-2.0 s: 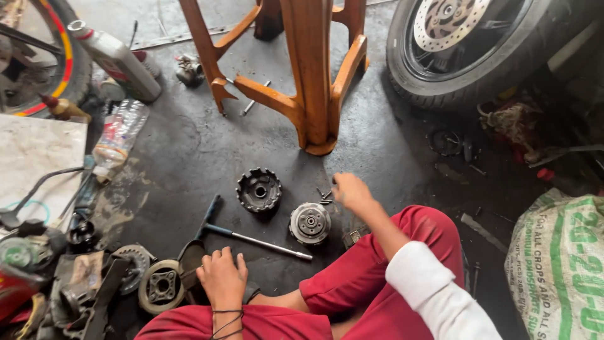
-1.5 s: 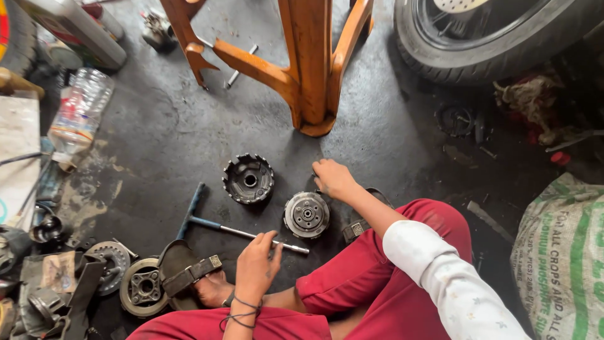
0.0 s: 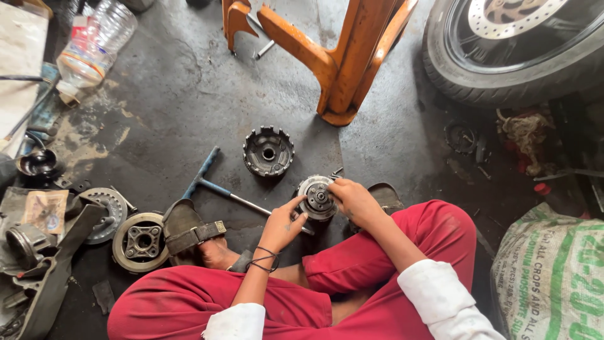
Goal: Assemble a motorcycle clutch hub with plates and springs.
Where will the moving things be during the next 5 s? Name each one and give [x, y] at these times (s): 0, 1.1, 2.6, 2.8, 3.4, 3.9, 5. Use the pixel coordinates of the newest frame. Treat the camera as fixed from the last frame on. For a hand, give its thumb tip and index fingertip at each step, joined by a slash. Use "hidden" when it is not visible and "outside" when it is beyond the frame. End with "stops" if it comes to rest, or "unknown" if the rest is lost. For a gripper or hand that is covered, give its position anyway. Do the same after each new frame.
right hand: [330, 196]/[331, 191] [337, 201]/[331, 194] [326, 192]/[331, 192] [321, 188]/[330, 194] [330, 184]/[329, 198] [339, 185]/[334, 177] [342, 180]/[342, 177]

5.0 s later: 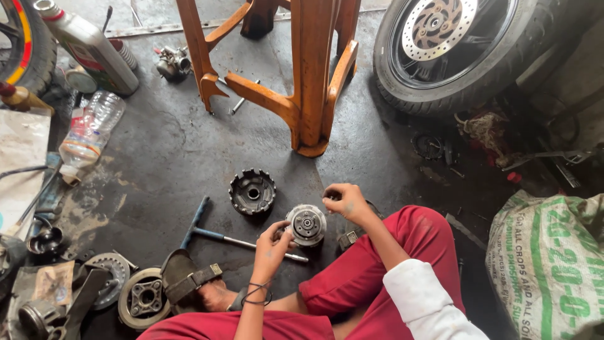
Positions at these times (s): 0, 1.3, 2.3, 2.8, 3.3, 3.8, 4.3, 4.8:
small steel bolt: [329, 195] [320, 223] hidden hidden hidden hidden hidden hidden
left hand: [288, 232]/[290, 224] [300, 231]/[299, 226] [305, 229]/[305, 226] [300, 234]/[303, 230] [303, 229]/[302, 223] [304, 227]/[301, 223] [300, 228]/[302, 224] [298, 225]/[298, 224]
right hand: [325, 201]/[325, 199] [322, 228]/[322, 222] [323, 232]/[320, 228] [320, 230]/[320, 227] [324, 232]/[320, 226] [322, 231]/[318, 222] [319, 228]/[320, 222] [316, 228]/[320, 226]

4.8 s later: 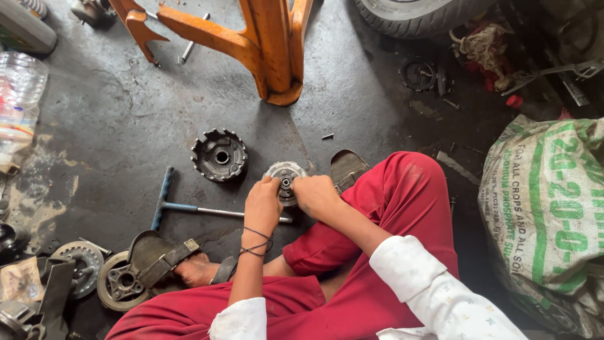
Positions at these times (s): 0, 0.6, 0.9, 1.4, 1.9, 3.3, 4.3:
small steel bolt: [327, 137] [327, 137] [327, 137] hidden hidden [283, 193] hidden
right hand: [297, 189]/[301, 187] [302, 190]/[304, 184] [294, 191]/[302, 184] [313, 147]/[325, 139] [332, 140]/[329, 132] [295, 198]/[284, 192] [284, 201]/[290, 195]

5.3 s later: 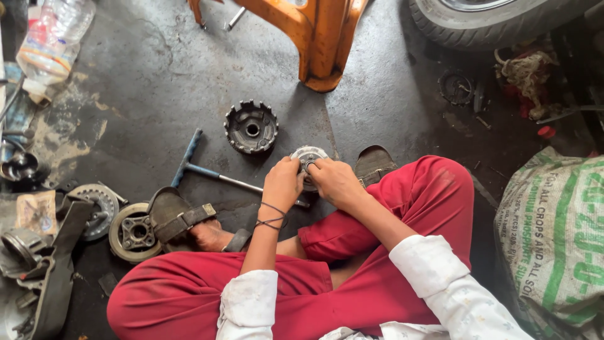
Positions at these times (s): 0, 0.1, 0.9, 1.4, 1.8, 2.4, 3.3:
left hand: [301, 174]/[297, 169] [301, 173]/[298, 168] [300, 173]/[301, 167] [305, 172]/[299, 169] [303, 181]/[309, 170] [300, 173]/[301, 167] [270, 168]/[269, 162]
right hand: [315, 181]/[314, 175] [315, 180]/[316, 175] [314, 181]/[312, 172] [317, 183]/[314, 175] [317, 189]/[314, 180] [309, 186]/[309, 177] [277, 179]/[279, 176]

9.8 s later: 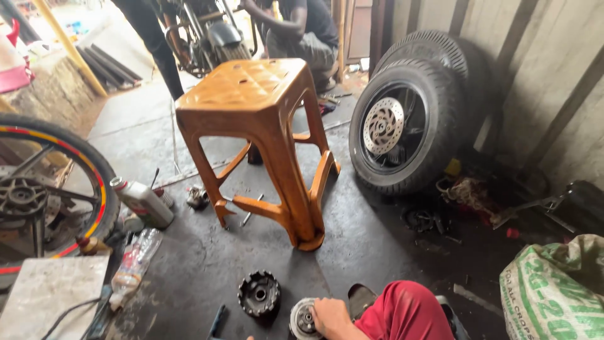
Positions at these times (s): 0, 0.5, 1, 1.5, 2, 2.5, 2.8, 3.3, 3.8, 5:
blue T-handle socket wrench: [246, 333] [235, 322] [223, 310] [259, 273] [290, 264] [287, 261] [302, 255] [291, 271] [286, 269] [305, 266]
right hand: [311, 309]/[319, 307] [324, 315]/[316, 301] [317, 301]/[320, 299] [302, 323]/[298, 302] [312, 308]/[312, 305] [317, 304]/[316, 303] [314, 309]/[310, 305] [319, 310]/[311, 305] [317, 307]/[312, 302] [323, 250]/[297, 231]

